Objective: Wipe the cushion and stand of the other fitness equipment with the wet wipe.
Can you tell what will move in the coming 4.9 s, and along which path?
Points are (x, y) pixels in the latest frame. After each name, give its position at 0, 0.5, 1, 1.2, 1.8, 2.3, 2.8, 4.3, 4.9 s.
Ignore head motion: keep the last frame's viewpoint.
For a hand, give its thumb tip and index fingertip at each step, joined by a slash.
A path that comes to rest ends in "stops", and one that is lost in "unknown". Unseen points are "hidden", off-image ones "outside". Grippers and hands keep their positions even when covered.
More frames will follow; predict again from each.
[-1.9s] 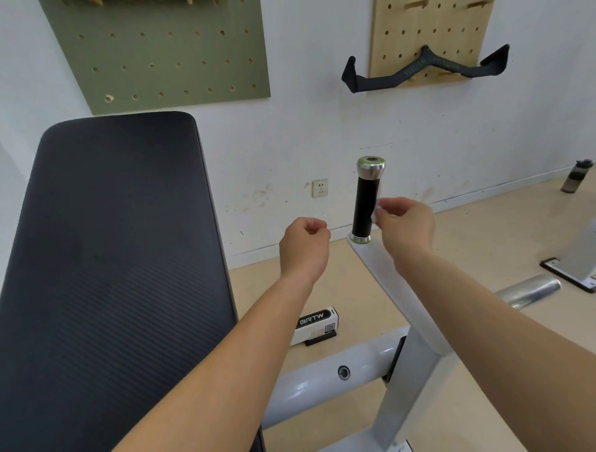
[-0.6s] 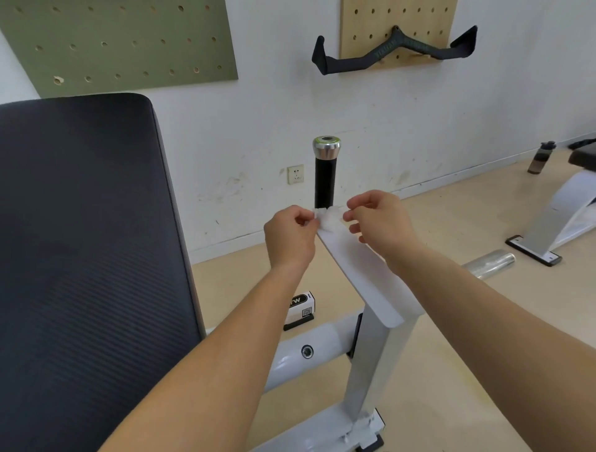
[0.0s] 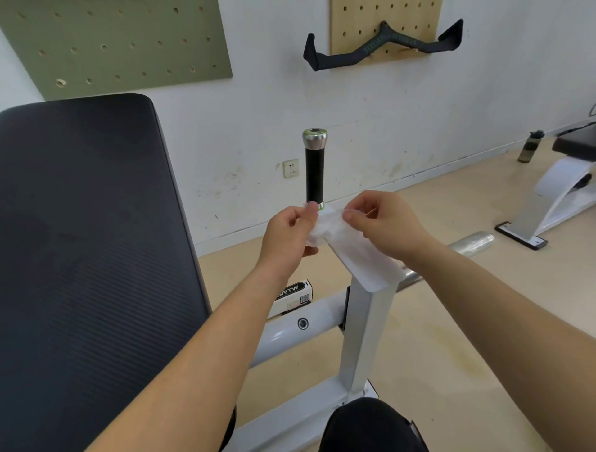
white wet wipe: (326, 226) (362, 239) (366, 271) (364, 265) (329, 216) (385, 283) (337, 225) (357, 250) (387, 303)
left hand: (315, 207)/(320, 219) (325, 232)/(320, 232) (351, 270)/(359, 259) (356, 281)/(356, 256) (326, 229)/(327, 211) (376, 312)/(371, 277) (331, 238)/(332, 217) (354, 271)/(354, 251) (376, 307)/(377, 306)
right hand: (347, 211)/(346, 217) (395, 222)/(386, 219) (383, 289)/(372, 262) (378, 301)/(365, 256) (344, 229)/(327, 211) (419, 326)/(381, 272) (349, 236)/(332, 218) (393, 277)/(355, 249) (398, 309)/(392, 307)

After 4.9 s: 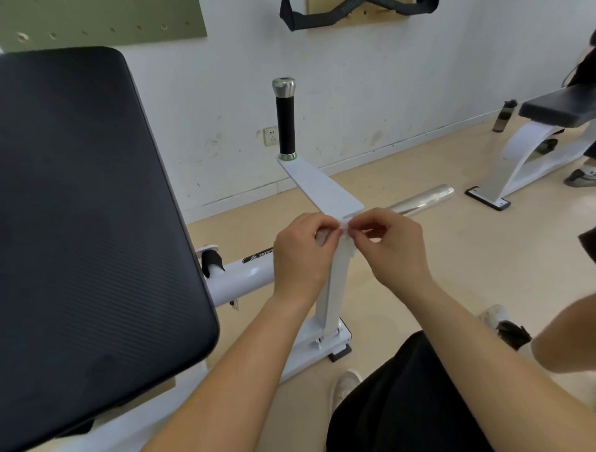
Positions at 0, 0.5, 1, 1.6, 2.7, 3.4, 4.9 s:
white wet wipe: (345, 226) (341, 222) (340, 223) (338, 226) (334, 280) (337, 263) (330, 307)
left hand: (336, 230)/(336, 228) (329, 228)/(328, 225) (329, 222)/(328, 216) (324, 226)/(328, 222) (321, 276)/(324, 274) (323, 264)/(324, 260) (319, 301)/(321, 299)
right hand: (354, 231)/(348, 227) (357, 222)/(356, 216) (351, 223)/(352, 219) (350, 226)/(350, 222) (345, 280)/(346, 278) (350, 257)/(347, 255) (342, 310)/(338, 307)

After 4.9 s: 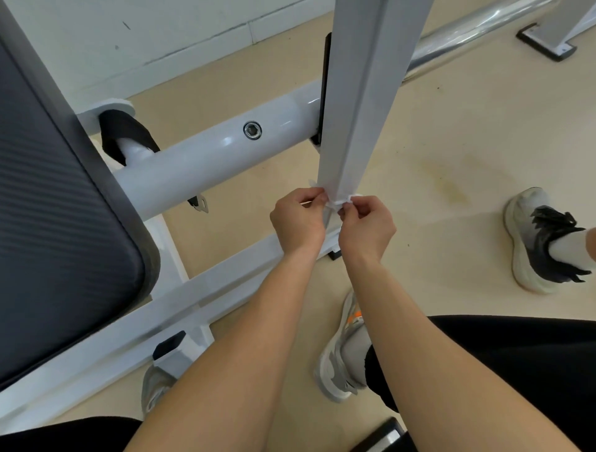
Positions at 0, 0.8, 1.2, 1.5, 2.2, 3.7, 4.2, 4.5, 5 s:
white wet wipe: (337, 203) (340, 202) (363, 195) (439, 63) (393, 109) (367, 168) (265, 266) (220, 279) (224, 277)
left hand: (321, 195)/(324, 193) (326, 201)/(325, 197) (349, 212)/(354, 201) (315, 159)/(330, 148) (299, 170)/(308, 154) (277, 233)/(282, 219) (237, 291)/(227, 250) (220, 289)/(221, 281) (225, 281)/(229, 289)
right hand: (354, 206)/(349, 203) (354, 196)/(351, 195) (358, 211)/(354, 197) (421, 96)/(416, 65) (382, 158)/(362, 117) (364, 190)/(350, 154) (282, 267)/(264, 258) (232, 283)/(227, 266) (233, 276)/(229, 274)

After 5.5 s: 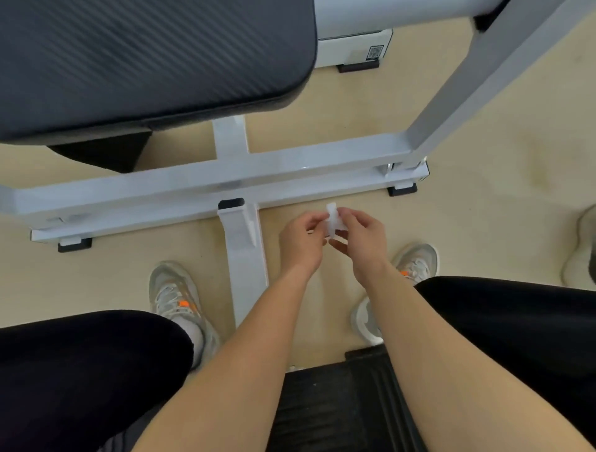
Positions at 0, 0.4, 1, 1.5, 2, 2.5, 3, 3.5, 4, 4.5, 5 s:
white wet wipe: (333, 219) (377, 190) (349, 179) (334, 181) (270, 192) (322, 181) (291, 189) (251, 196) (269, 204) (225, 237) (204, 225)
left hand: (322, 224)/(329, 215) (323, 205)/(331, 201) (310, 209)/(317, 206) (295, 222)/(303, 217) (253, 232)/(262, 230) (273, 231)/(283, 230) (270, 226)/(282, 226) (207, 243)/(215, 244) (214, 241)/(221, 242) (219, 232)/(222, 232) (195, 229)/(200, 221)
right hand: (344, 215)/(336, 213) (378, 194)/(377, 187) (353, 208)/(353, 178) (342, 217)/(340, 180) (290, 221)/(273, 191) (329, 211)/(320, 178) (310, 222)/(296, 187) (274, 216)/(251, 195) (286, 204)/(271, 200) (233, 234)/(220, 234) (234, 222)/(224, 220)

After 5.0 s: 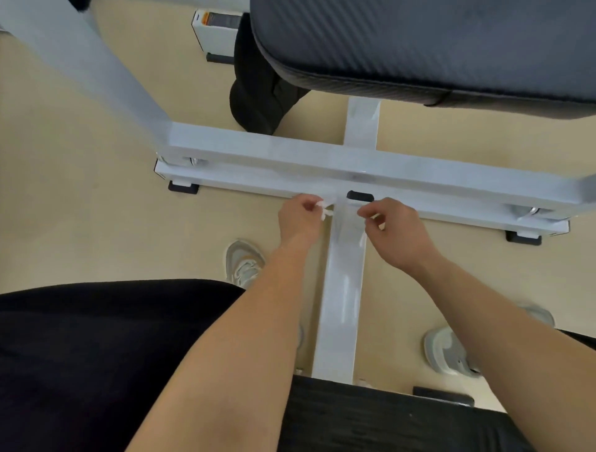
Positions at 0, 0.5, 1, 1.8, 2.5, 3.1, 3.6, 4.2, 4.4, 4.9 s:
white wet wipe: (325, 209) (338, 193) (335, 190) (248, 178) (246, 179) (323, 185) (239, 172) (217, 176) (182, 189) (171, 178)
left hand: (316, 210)/(323, 204) (327, 203)/(335, 197) (316, 213)/(336, 187) (248, 205)/(256, 173) (250, 203)/(253, 173) (309, 210)/(330, 185) (249, 196)/(252, 165) (217, 190)/(220, 175) (187, 195)/(194, 190) (173, 182)/(167, 177)
right hand: (373, 218)/(360, 212) (380, 211)/(367, 208) (387, 211)/(372, 209) (312, 213)/(303, 213) (302, 219)/(294, 221) (366, 248)/(358, 244) (288, 228)/(283, 228) (279, 216)/(274, 215) (261, 210)/(256, 210) (246, 211)/(239, 212)

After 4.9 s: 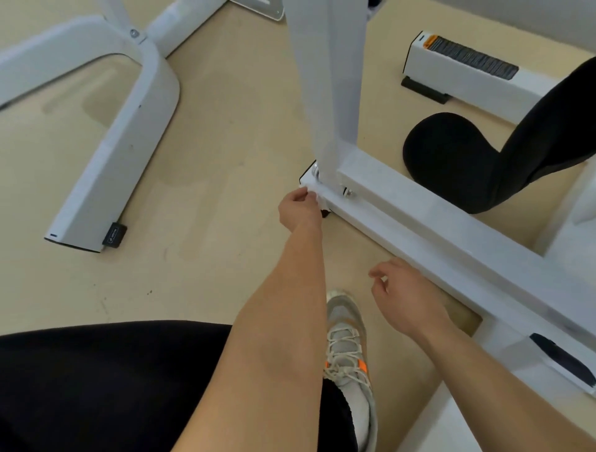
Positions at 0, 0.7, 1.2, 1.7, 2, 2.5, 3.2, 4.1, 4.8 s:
white wet wipe: (312, 193) (311, 189) (368, 239) (400, 259) (449, 294) (487, 320) outside outside outside
left hand: (311, 198)/(308, 190) (310, 196)/(310, 191) (365, 236)/(363, 232) (400, 259)/(396, 254) (446, 294)/(437, 288) (489, 327)/(481, 319) outside outside outside
right hand: (380, 278)/(368, 271) (386, 281)/(373, 273) (415, 299)/(403, 290) (432, 331)/(419, 326) (473, 378)/(460, 383) (530, 424)/(506, 402) outside outside outside

